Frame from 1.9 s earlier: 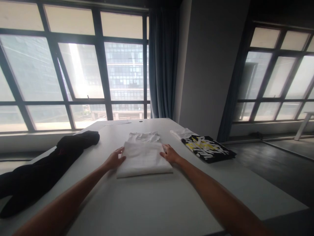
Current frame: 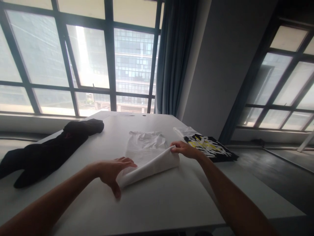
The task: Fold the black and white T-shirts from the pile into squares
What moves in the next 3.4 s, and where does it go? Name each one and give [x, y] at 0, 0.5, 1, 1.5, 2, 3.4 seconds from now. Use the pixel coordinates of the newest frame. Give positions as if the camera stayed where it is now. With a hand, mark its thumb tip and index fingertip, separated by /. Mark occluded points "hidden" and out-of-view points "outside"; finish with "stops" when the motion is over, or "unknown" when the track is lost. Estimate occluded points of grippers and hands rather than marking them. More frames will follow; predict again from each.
white T-shirt: [147, 157] [152, 149] [147, 152] stops
left hand: [117, 201]/[138, 168] [130, 150]/[132, 150] [130, 149]/[130, 143] [137, 146]/[137, 143] [144, 150]/[139, 144] [146, 145]/[144, 140]
right hand: [171, 150]/[172, 152] [177, 130]/[176, 133] [160, 145]/[160, 138] [152, 143]/[152, 140] [146, 148]/[151, 143] [151, 145]/[155, 141]

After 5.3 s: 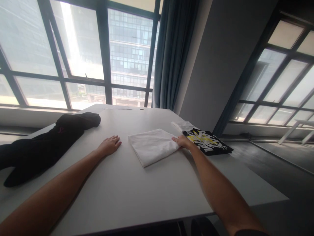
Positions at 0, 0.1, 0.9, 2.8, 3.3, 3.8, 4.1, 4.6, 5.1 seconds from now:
white T-shirt: [153, 146] [154, 145] [166, 136] [184, 123] stops
black T-shirt with pink lettering: [47, 146] [47, 146] [47, 146] [47, 146] [47, 146] [47, 146] [47, 146] [76, 144] [104, 142]
right hand: [170, 138]/[173, 142] [170, 140]/[173, 142] [176, 120]/[176, 119] [180, 122]/[184, 120] [174, 129]/[177, 125] [173, 128]/[176, 125] [168, 133]/[169, 133] [167, 136]/[166, 137] [165, 134]/[165, 136]

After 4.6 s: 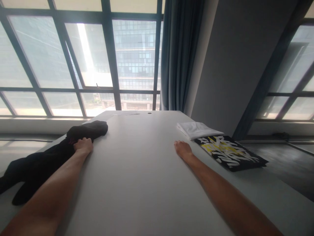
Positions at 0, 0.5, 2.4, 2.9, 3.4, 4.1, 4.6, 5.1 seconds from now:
black T-shirt with pink lettering: [88, 150] [112, 150] [132, 166] [131, 168] [139, 160] [131, 161] [131, 146] [131, 145]
right hand: [176, 144]/[176, 146] [174, 143]/[174, 144] [160, 156]/[160, 154] [152, 165]/[149, 159] [142, 166]/[140, 149] [152, 146]/[160, 134] [157, 149]/[156, 147] [151, 152]/[156, 154]

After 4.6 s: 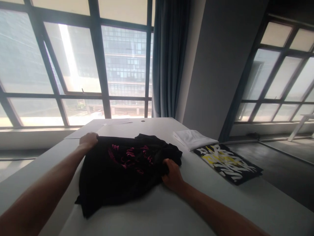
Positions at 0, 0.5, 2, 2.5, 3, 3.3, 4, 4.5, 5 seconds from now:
black T-shirt with pink lettering: [128, 165] [131, 170] [132, 179] [134, 176] [131, 193] [131, 191] [134, 169] stops
right hand: [161, 170]/[161, 168] [158, 178]/[162, 178] [178, 166]/[178, 156] [187, 163]/[191, 164] [187, 162]/[194, 164] [165, 147]/[163, 145] [155, 136]/[159, 133] [154, 145]/[158, 141] [156, 139]/[157, 136]

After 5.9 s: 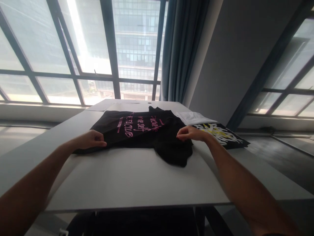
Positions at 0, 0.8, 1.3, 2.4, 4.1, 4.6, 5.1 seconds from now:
black T-shirt with pink lettering: [140, 130] [143, 132] [143, 139] [144, 138] [142, 132] [142, 137] [140, 137]
left hand: [108, 145]/[101, 146] [103, 154]/[105, 149] [80, 149]/[92, 146] [75, 139]/[79, 140] [81, 144]/[81, 140] [94, 133]/[89, 133] [97, 134]/[94, 129]
right hand: [176, 139]/[176, 140] [194, 136]/[188, 139] [201, 147]/[192, 143] [202, 151]/[203, 151] [197, 143]/[195, 138] [189, 136]/[194, 135] [177, 128]/[178, 124]

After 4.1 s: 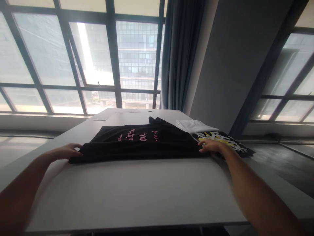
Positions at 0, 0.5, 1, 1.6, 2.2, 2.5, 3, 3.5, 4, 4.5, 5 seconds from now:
left hand: [81, 155]/[81, 150] [95, 144]/[90, 143] [97, 145]/[95, 139] [93, 142]/[93, 136] [103, 145]/[105, 141] [103, 150]/[105, 143] [112, 133]/[111, 131] [111, 128]/[110, 126] [109, 123]/[110, 122] [96, 137]/[101, 135] [91, 139]/[95, 137]
right hand: [199, 153]/[197, 147] [190, 145]/[196, 145] [177, 137]/[179, 133] [176, 132]/[178, 129] [166, 135]/[169, 133] [166, 139]/[168, 136] [169, 129]/[170, 128] [166, 124]/[168, 123] [166, 121]/[167, 116] [178, 132]/[178, 128] [183, 128]/[179, 121]

